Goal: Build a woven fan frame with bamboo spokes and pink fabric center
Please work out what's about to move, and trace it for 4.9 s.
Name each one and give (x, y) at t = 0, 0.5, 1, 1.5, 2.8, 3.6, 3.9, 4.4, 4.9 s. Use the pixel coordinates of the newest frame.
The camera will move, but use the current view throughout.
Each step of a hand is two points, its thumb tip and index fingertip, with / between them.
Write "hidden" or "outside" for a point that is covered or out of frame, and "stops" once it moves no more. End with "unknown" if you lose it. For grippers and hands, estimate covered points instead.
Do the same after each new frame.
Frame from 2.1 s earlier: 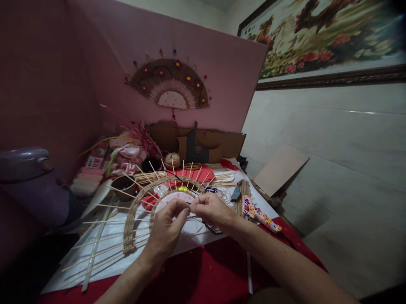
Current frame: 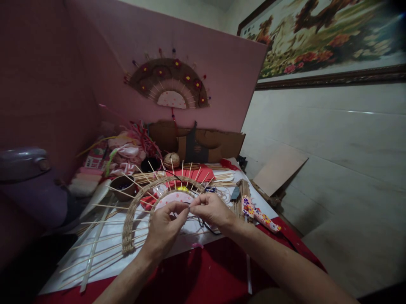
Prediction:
left hand: (189, 209)/(190, 210) (190, 209)/(189, 213) (190, 211)/(189, 215) (189, 208)/(189, 213) (191, 206)/(188, 212) (190, 205)/(187, 213) (192, 210)/(190, 211) (183, 203)/(179, 205) (180, 199)/(182, 195)
right hand: (191, 211)/(192, 212) (190, 210)/(192, 212) (189, 214)/(192, 216) (189, 209)/(192, 214) (198, 209)/(198, 214) (192, 207)/(194, 211) (192, 206)/(193, 210) (192, 219)/(195, 223) (199, 211)/(201, 219)

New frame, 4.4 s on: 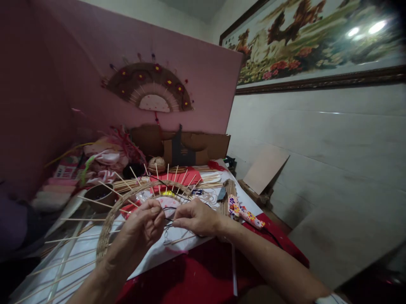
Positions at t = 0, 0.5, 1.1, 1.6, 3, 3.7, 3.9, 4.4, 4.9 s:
black cord: (170, 220) (178, 214) (180, 212) (181, 216) (180, 222) (180, 220) stops
left hand: (162, 208)/(158, 210) (160, 205)/(162, 200) (172, 214)/(171, 224) (180, 228)/(186, 213) (179, 220)/(174, 231) (174, 226)/(181, 217) (174, 225)/(181, 218) (172, 222)/(179, 217) (175, 227)/(183, 214)
right hand: (174, 225)/(177, 229) (181, 216)/(184, 223) (186, 208)/(187, 212) (187, 223)/(187, 233) (185, 233)/(184, 239) (186, 226)/(184, 230) stops

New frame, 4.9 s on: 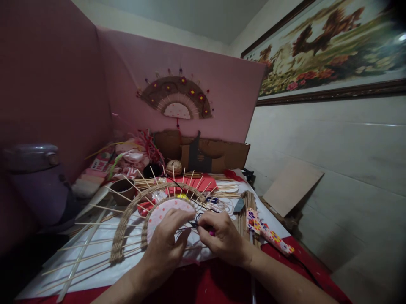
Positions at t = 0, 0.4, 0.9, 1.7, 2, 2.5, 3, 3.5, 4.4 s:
left hand: (189, 230)/(198, 217) (195, 226)/(195, 221) (191, 224)/(190, 232) (190, 228)/(190, 235) (190, 226)/(192, 220) (190, 223)/(193, 224) (191, 225)/(190, 235) (191, 224)/(188, 234) (190, 230)/(194, 237)
right hand: (201, 229)/(200, 234) (197, 227)/(199, 233) (192, 226)/(196, 231) (195, 224)/(193, 234) (194, 226)/(192, 234) (195, 220)/(194, 229) (196, 225)/(194, 233) (198, 225)/(198, 234) (200, 233)/(200, 241)

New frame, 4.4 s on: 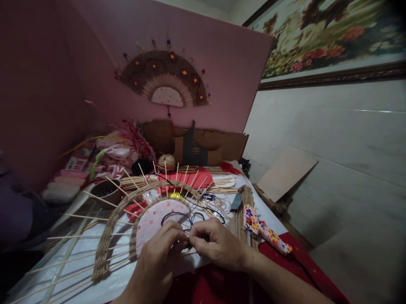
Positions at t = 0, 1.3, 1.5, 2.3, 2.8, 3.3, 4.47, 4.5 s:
left hand: (183, 241)/(188, 249) (185, 240)/(194, 238) (188, 240)/(192, 244) (187, 237)/(188, 243) (189, 238)/(185, 248) (185, 236)/(186, 244) (188, 236)/(189, 239) (188, 236)/(189, 238)
right hand: (194, 242)/(194, 253) (195, 244)/(194, 251) (195, 244)/(193, 251) (192, 243)/(190, 247) (192, 244)/(191, 248) (188, 240)/(192, 247) (189, 241)/(193, 240) (189, 241)/(193, 240)

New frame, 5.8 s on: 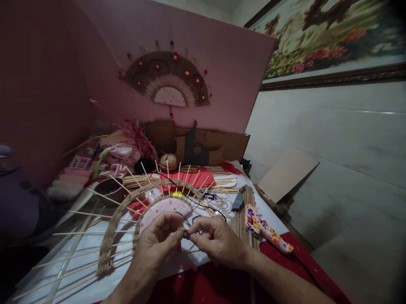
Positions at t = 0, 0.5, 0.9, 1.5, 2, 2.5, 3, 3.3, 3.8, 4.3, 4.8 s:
dark thread snips: (210, 197) (210, 197) (210, 197) (210, 197) (210, 197) (210, 197) (210, 197) (208, 197) (211, 194) (223, 183) (228, 173)
left hand: (187, 229)/(182, 223) (182, 229)/(177, 226) (183, 231)/(174, 229) (185, 226)/(183, 237) (182, 224)/(182, 230) (189, 228)/(187, 233) (189, 228)/(186, 238) (187, 228)/(185, 236) (183, 223)/(181, 235) (180, 222)/(179, 232) (178, 219)/(178, 225)
right hand: (189, 238)/(190, 242) (195, 242)/(196, 245) (196, 243)/(198, 248) (192, 234)/(193, 239) (192, 233)/(195, 237) (193, 237)/(196, 242) (216, 188)/(212, 191) (213, 193)/(212, 194) (218, 196)/(212, 191) (229, 181)/(228, 181) (219, 172)/(219, 180)

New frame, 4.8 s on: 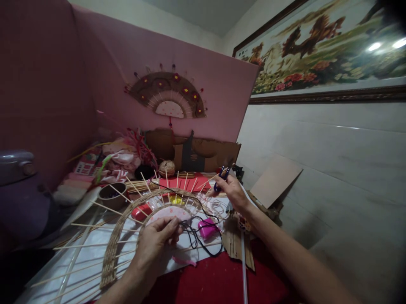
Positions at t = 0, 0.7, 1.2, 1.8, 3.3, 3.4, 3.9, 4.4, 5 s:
dark thread snips: (223, 176) (207, 194) (210, 190) (189, 220) (195, 216) (195, 218) (194, 218) (192, 219) (200, 217)
left hand: (180, 218)/(179, 224) (185, 221)/(187, 227) (180, 216)/(182, 222) (180, 216)/(179, 215) (185, 220)/(184, 222) stops
right hand: (216, 176)/(215, 183) (200, 198)/(199, 204) (208, 192)/(207, 199) (193, 223)/(201, 236) (196, 219)/(204, 225) (195, 222)/(203, 225) (196, 224)/(201, 223) (193, 225)/(200, 225) (193, 228)/(201, 227)

